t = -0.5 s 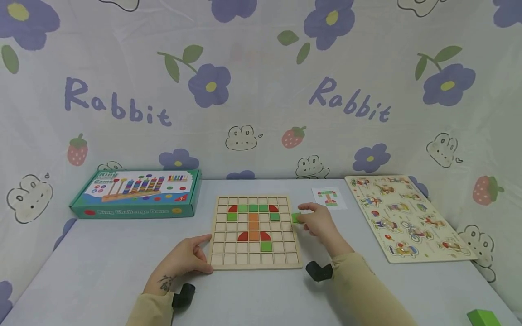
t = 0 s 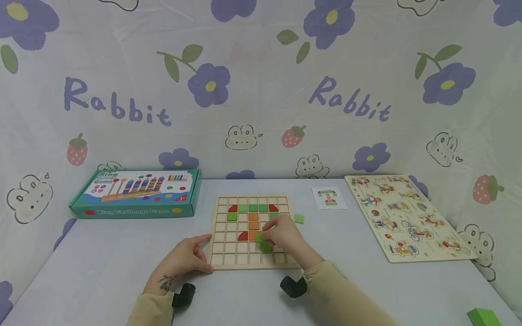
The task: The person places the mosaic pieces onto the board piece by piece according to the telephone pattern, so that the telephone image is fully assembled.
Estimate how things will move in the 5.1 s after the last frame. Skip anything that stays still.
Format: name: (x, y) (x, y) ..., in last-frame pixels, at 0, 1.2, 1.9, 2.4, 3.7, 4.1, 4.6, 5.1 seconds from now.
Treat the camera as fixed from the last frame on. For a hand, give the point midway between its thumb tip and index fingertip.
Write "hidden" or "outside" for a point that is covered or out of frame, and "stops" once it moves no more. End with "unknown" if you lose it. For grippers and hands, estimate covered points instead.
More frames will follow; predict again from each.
light green square mosaic tile: (260, 237) (253, 246) (255, 246) (255, 246) (255, 246) hidden hidden hidden
light green square mosaic tile: (299, 218) (299, 218) (300, 218) (300, 218) (255, 233) (246, 246) (242, 246) (241, 247)
right hand: (266, 226) (261, 237) (295, 209) (305, 215) (261, 224) (251, 234) stops

